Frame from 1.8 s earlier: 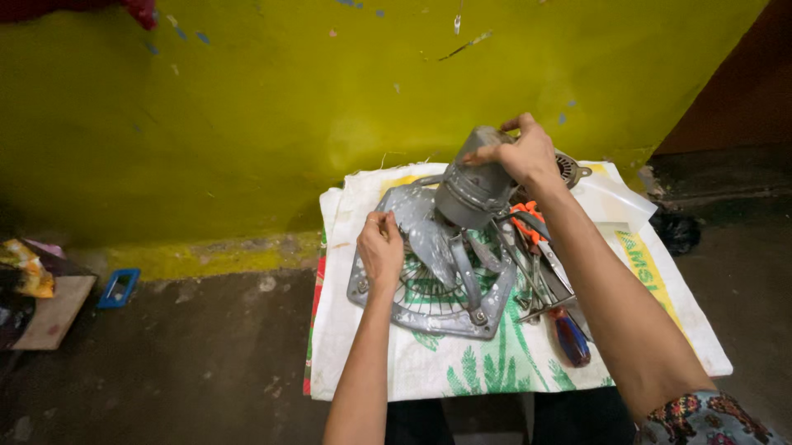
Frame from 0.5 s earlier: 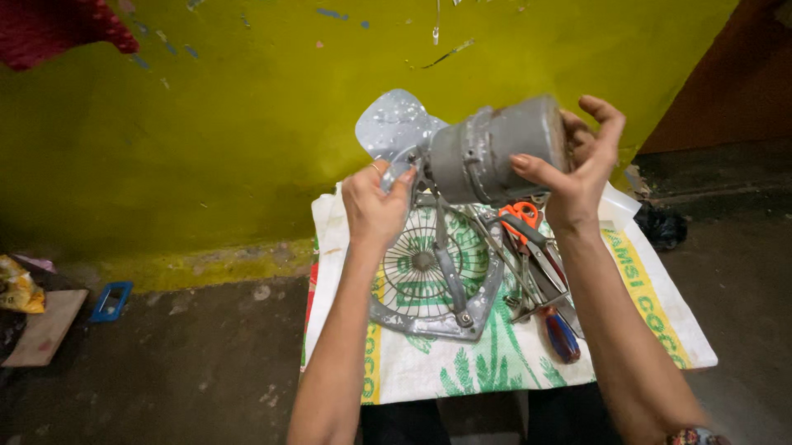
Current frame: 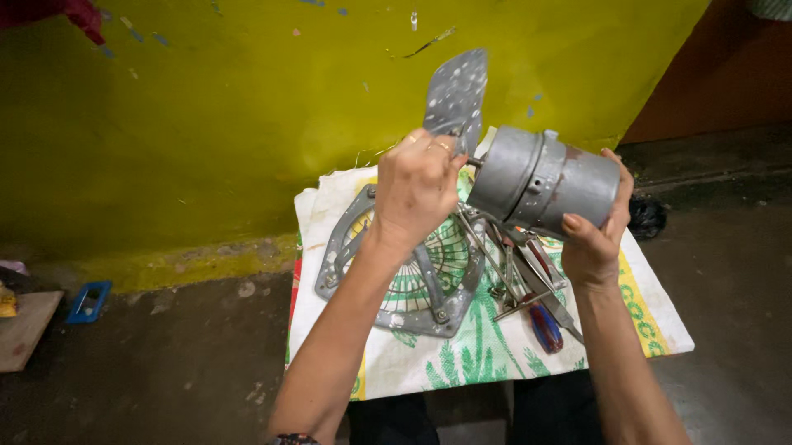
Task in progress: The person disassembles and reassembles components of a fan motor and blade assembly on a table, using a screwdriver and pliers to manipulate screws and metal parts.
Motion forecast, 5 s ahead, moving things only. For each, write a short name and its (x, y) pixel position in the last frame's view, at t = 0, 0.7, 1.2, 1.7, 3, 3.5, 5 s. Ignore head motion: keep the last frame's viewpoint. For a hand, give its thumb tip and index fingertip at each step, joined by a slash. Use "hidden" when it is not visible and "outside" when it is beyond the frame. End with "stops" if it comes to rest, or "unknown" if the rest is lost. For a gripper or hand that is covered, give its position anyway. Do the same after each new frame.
gray fan motor with blades: (510, 171) (462, 218) (470, 271) (478, 284) (484, 239) (458, 241) (431, 247)
gray fan frame with wire grille: (408, 269) (408, 269) (408, 269) (408, 269) (361, 210) (359, 228) (334, 228)
left hand: (459, 157)/(448, 158) (434, 239)/(430, 235) (450, 253)/(445, 252) (477, 281)/(450, 235) (345, 180)/(331, 173) (345, 196)/(336, 190) (403, 289)/(381, 267)
right hand: (570, 220)/(606, 150) (469, 286)/(511, 225) (472, 257)/(459, 226) (490, 249)/(485, 237) (503, 246)/(506, 230) (470, 245)/(470, 236) (539, 188)/(526, 181)

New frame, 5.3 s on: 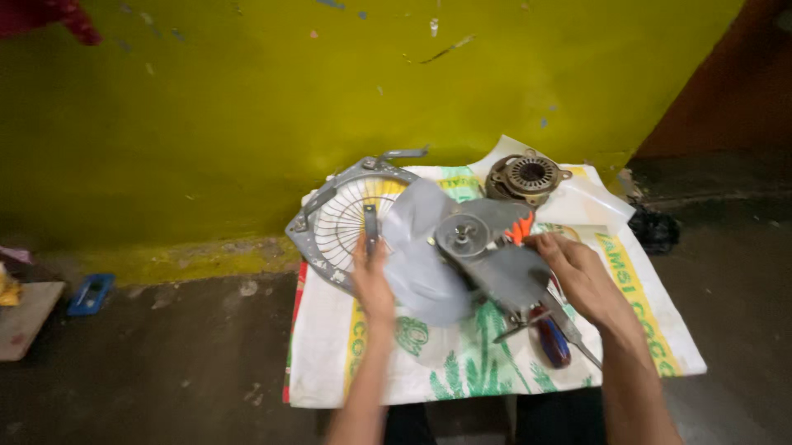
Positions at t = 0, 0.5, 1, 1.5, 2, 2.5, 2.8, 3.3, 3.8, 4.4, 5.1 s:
left hand: (377, 239)/(368, 227) (404, 251)/(382, 230) (395, 186)/(354, 160) (397, 219)/(398, 212) (403, 227)/(384, 208) (421, 241)/(415, 237) (422, 241)/(414, 237) (423, 228)/(417, 210) (468, 246)/(466, 238) (465, 237)/(460, 228) (449, 229)/(447, 226)
right hand: (544, 239)/(528, 243) (544, 210)/(539, 205) (549, 240)/(540, 275) (547, 202)/(559, 218) (555, 225)/(562, 246) (504, 233)/(506, 224) (476, 238)/(465, 231) (489, 240)/(490, 238) (504, 261)/(503, 253) (553, 285)/(554, 276) (494, 306)/(504, 288)

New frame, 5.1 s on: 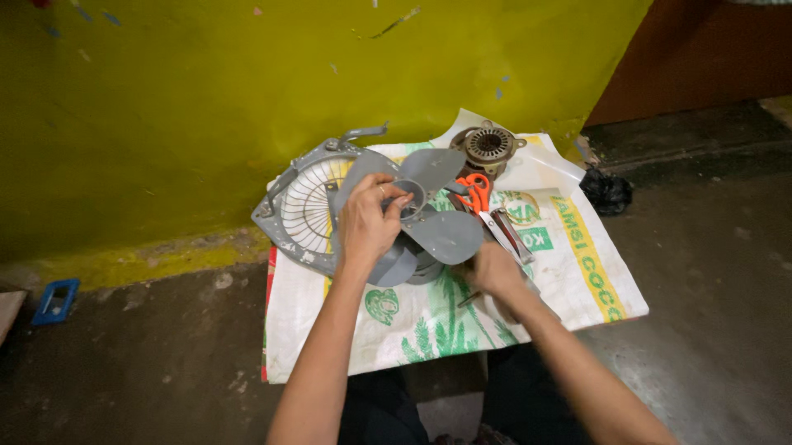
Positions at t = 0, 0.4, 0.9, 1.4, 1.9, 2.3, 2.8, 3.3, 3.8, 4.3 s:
gray fan motor with blades: (412, 220) (417, 219) (397, 217) (391, 221) (386, 222) (378, 226) (372, 226) (372, 227) (377, 226) (395, 225)
T-handle socket wrench: (475, 269) (485, 228) (503, 226) (481, 220) (466, 189) (449, 184) (434, 171) (444, 172) (450, 180) (463, 241)
left hand: (405, 198)/(403, 196) (415, 196)/(410, 192) (382, 194)/(381, 189) (382, 195)/(377, 193) (369, 198)/(364, 197) (356, 203)/(351, 205) (347, 199)/(340, 202) (351, 198)/(344, 200) (355, 197)/(346, 199) (383, 201)/(377, 200)
right hand: (460, 272)/(468, 256) (495, 246)/(501, 261) (528, 247)/(525, 232) (516, 231)/(513, 217) (499, 189)/(492, 176) (454, 191)/(458, 180) (395, 193)/(404, 187) (399, 199)/(414, 191) (412, 196)/(427, 185) (455, 201)/(453, 201)

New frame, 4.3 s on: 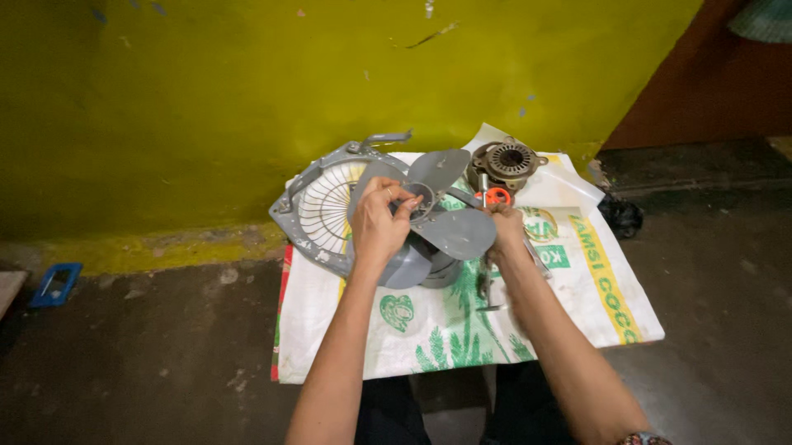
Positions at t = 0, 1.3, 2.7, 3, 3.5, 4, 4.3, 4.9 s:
gray fan motor with blades: (427, 225) (446, 224) (456, 220) (455, 219) (450, 221) stops
T-handle socket wrench: (486, 247) (497, 279) stops
left hand: (417, 201)/(410, 198) (446, 199)/(439, 196) (459, 194)/(451, 191) (453, 190)/(447, 190) (443, 193)/(443, 177) (437, 191)/(443, 185) (430, 185)/(437, 170) (427, 193)/(435, 175)
right hand: (480, 208)/(477, 208) (491, 214)/(488, 210) (466, 211)/(473, 215) (468, 213)/(474, 217) (471, 215)/(474, 217) (501, 201)/(500, 192) (462, 210)/(468, 194) (460, 204)/(450, 190)

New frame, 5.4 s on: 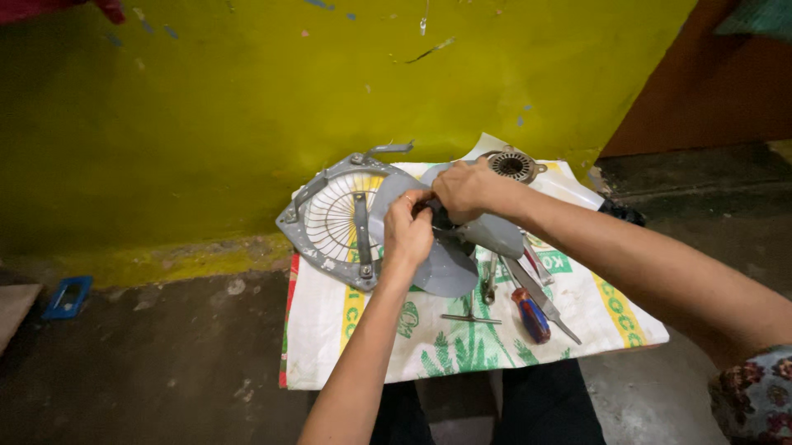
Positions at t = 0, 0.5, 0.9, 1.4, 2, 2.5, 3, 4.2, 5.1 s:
left hand: (425, 208)/(429, 194) (431, 217)/(429, 197) (387, 202)/(373, 185) (349, 222)/(347, 207) (364, 231)/(358, 218) (398, 217)/(385, 204) (387, 213)/(392, 211) (456, 233)/(446, 216) (420, 222)/(426, 214)
right hand: (456, 212)/(451, 199) (469, 216)/(461, 208) (491, 295)/(492, 271) (475, 269)/(475, 210) (491, 253)/(505, 199) (495, 242)/(488, 226) (490, 198)/(487, 193) (443, 296)/(492, 243) (446, 290)/(496, 235)

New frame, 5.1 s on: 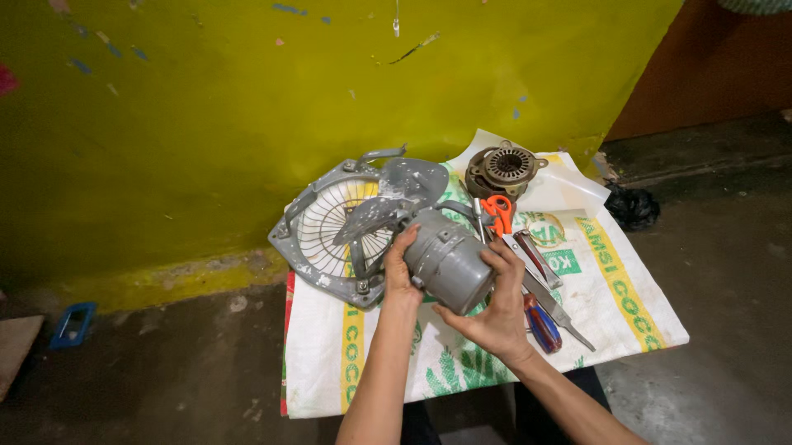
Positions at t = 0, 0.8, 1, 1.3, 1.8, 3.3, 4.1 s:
left hand: (410, 235)/(417, 225) (412, 233)/(419, 224) (415, 234)/(422, 225) (420, 237)/(427, 229) (405, 216)/(405, 204) (436, 250)/(417, 228) (442, 246)/(430, 227)
right hand: (439, 309)/(487, 249) (442, 311)/(492, 251) (444, 303)/(497, 249) (445, 306)/(496, 259) (440, 298)/(483, 246) (526, 257)/(521, 260) (494, 279)/(506, 267)

